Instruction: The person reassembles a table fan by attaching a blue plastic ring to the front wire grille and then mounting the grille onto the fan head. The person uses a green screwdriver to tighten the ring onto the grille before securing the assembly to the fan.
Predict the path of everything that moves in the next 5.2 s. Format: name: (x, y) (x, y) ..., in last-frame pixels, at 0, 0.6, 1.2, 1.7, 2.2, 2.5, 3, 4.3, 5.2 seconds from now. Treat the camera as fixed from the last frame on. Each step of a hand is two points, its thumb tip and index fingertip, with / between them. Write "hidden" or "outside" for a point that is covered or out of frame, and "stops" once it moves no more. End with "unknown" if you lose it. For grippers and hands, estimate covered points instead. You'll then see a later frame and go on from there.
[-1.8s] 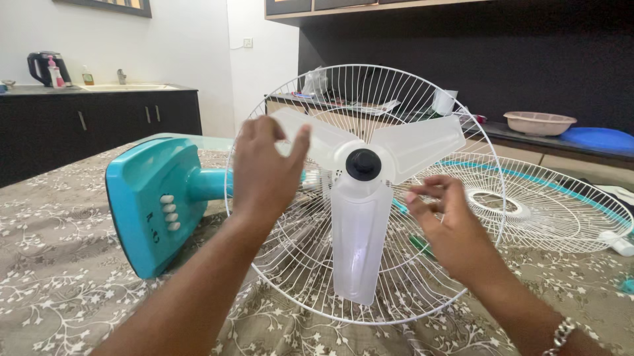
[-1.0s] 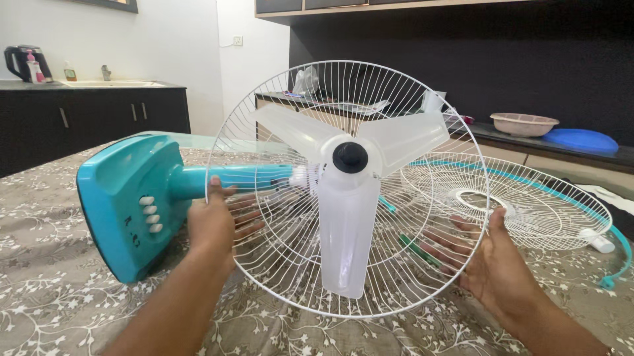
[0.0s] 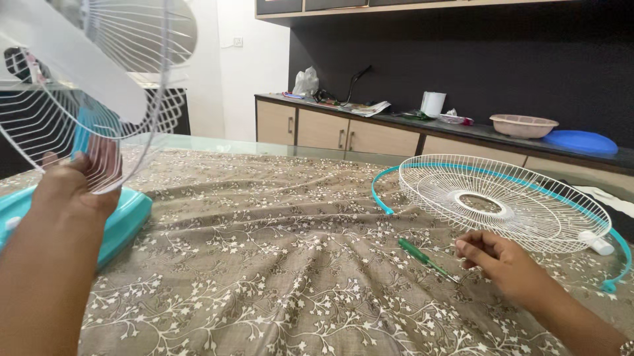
turquoise table fan: (79, 124) (48, 152) (79, 176) stops
green screwdriver: (424, 258) (422, 257) (465, 256) (527, 279) stops
left hand: (77, 158)/(54, 152) (56, 173)/(76, 169) (60, 225)/(90, 199) (243, 183)/(254, 192) (310, 205)/(316, 217) (308, 207)/(312, 214) (348, 214)/(353, 216) (344, 233)/(349, 226) (341, 226)/(327, 211)
right hand: (459, 243)/(460, 249) (442, 271)/(447, 261) (491, 271)/(491, 270) (537, 273)/(533, 264) (482, 246)/(478, 243) (467, 242)/(463, 241) (387, 233)/(386, 227) (361, 235)/(354, 232) (379, 215)/(352, 230)

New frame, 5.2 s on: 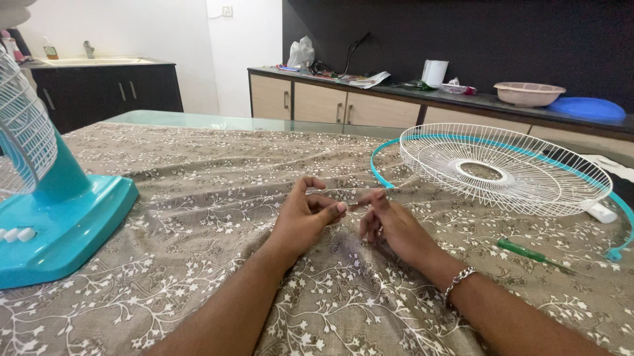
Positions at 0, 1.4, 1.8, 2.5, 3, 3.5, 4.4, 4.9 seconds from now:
small metal screw: (353, 206) (345, 223) (346, 221) (347, 222) (350, 218) stops
left hand: (341, 205)/(326, 189) (337, 193)/(319, 178) (340, 202)/(327, 190) (344, 208)/(327, 189) (347, 211)/(324, 190) (345, 210)/(319, 181) stops
right hand: (380, 192)/(352, 208) (355, 219)/(362, 234) (357, 215)/(359, 232) (357, 215)/(360, 233) (358, 215)/(358, 228) stops

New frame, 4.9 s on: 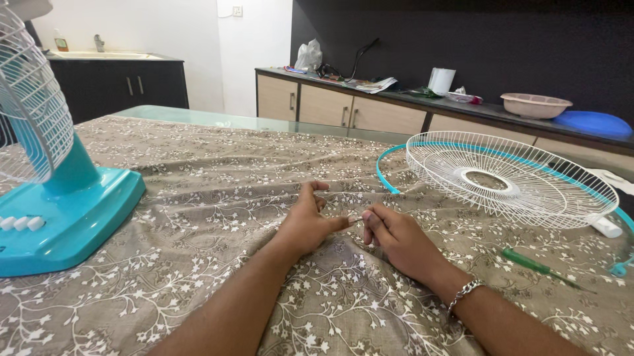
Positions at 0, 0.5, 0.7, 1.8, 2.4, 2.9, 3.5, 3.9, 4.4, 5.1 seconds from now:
small metal screw: (357, 220) (355, 224) (355, 223) (359, 216) (346, 224) (350, 217) (357, 211) (340, 230) (336, 235) (356, 208)
left hand: (354, 217)/(323, 185) (352, 209)/(322, 182) (354, 214)/(323, 186) (350, 210)/(320, 192) (352, 201)/(323, 187) (346, 194)/(326, 187) (343, 192)/(333, 196) (337, 188)/(329, 196) (335, 189)/(328, 198) (351, 197)/(346, 218)
right hand: (366, 214)/(368, 230) (364, 215)/(366, 231) (369, 213)/(371, 230) (371, 217)/(369, 224) (351, 222)/(351, 225) (361, 219)/(360, 221) (366, 212)/(364, 212) (351, 231)/(350, 232) (347, 235)/(342, 231) (368, 210)/(364, 208)

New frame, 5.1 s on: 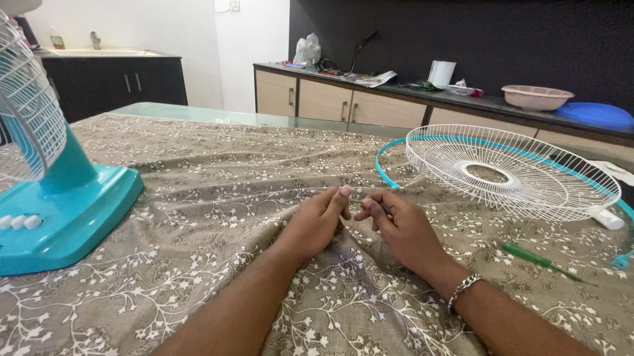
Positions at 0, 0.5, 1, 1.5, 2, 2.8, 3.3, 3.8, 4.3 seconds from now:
blue plastic ring: (515, 149) (515, 149) (515, 149) (515, 149) (515, 149) (515, 149) (515, 149) (515, 149) (535, 145)
left hand: (350, 192)/(345, 213) (349, 194)/(345, 213) (358, 206)/(349, 212) (346, 192)/(340, 214) (359, 216)/(358, 208) (342, 184)/(336, 186) (338, 184)/(328, 186) (333, 182)/(324, 185) (330, 180)/(326, 186)
right hand: (368, 205)/(364, 203) (367, 206)/(361, 205) (367, 207)/(362, 205) (364, 209)/(360, 209) (371, 210)/(356, 210) (396, 190)/(387, 191) (449, 175)/(441, 193) (587, 242)/(617, 258) (609, 195)/(628, 214)

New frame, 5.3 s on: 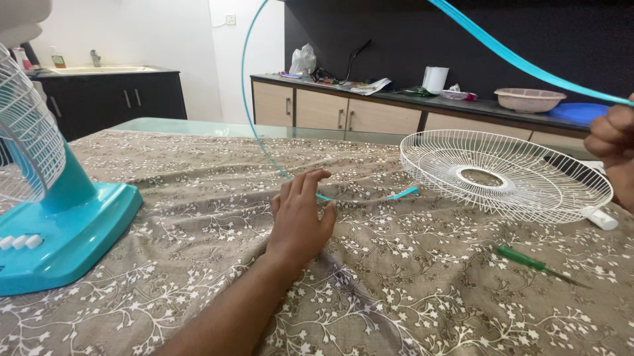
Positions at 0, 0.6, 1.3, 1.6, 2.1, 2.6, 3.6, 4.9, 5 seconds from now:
blue plastic ring: (347, 0) (290, 122) (300, 147) (296, 147) (284, 146) (282, 145) (283, 146) (304, 143) (306, 141)
left hand: (332, 207)/(325, 172) (304, 227)/(291, 221) (328, 240)/(320, 227) (354, 238)/(347, 217) (340, 211)/(339, 201) (341, 217)/(340, 203) (353, 220)/(350, 203) (345, 234)/(342, 223) (344, 218)/(343, 206)
right hand: (612, 102)/(629, 137) (487, 155)/(492, 166) (362, 218)/(368, 230) (360, 209)/(354, 224) (363, 206)/(350, 206) (368, 207)/(360, 205) (365, 206)/(364, 211) (374, 193)/(377, 201) (374, 193)/(376, 202)

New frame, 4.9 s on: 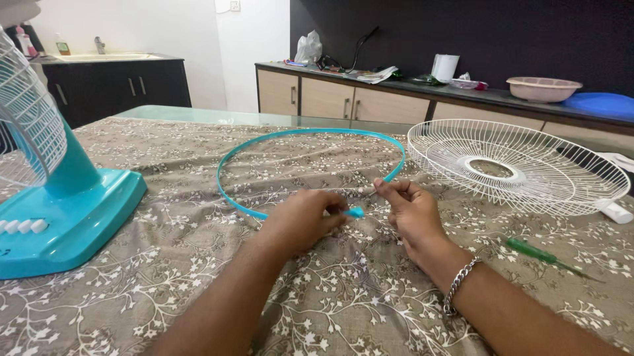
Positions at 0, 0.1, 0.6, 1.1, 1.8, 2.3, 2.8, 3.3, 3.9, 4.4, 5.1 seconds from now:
blue plastic ring: (307, 131) (309, 128) (308, 127) (305, 113) (315, 119) (325, 129) (327, 124) (333, 125) stops
left hand: (348, 224)/(346, 214) (348, 208)/(347, 196) (350, 207)/(359, 192) (352, 202)/(358, 187) (344, 198)/(355, 183) (344, 200)/(363, 178) (336, 206)/(357, 184) (352, 203)/(351, 179) (361, 242)/(364, 231) (361, 239)/(358, 227) (337, 196)/(332, 199)
right hand: (379, 183)/(382, 192) (379, 183)/(381, 192) (377, 182)/(381, 192) (370, 185)/(374, 196) (375, 187)/(371, 198) (378, 183)/(377, 197) (370, 187)/(359, 196) (373, 184)/(363, 198) (374, 189)/(361, 199) (374, 190)/(357, 204) (366, 190)/(357, 194)

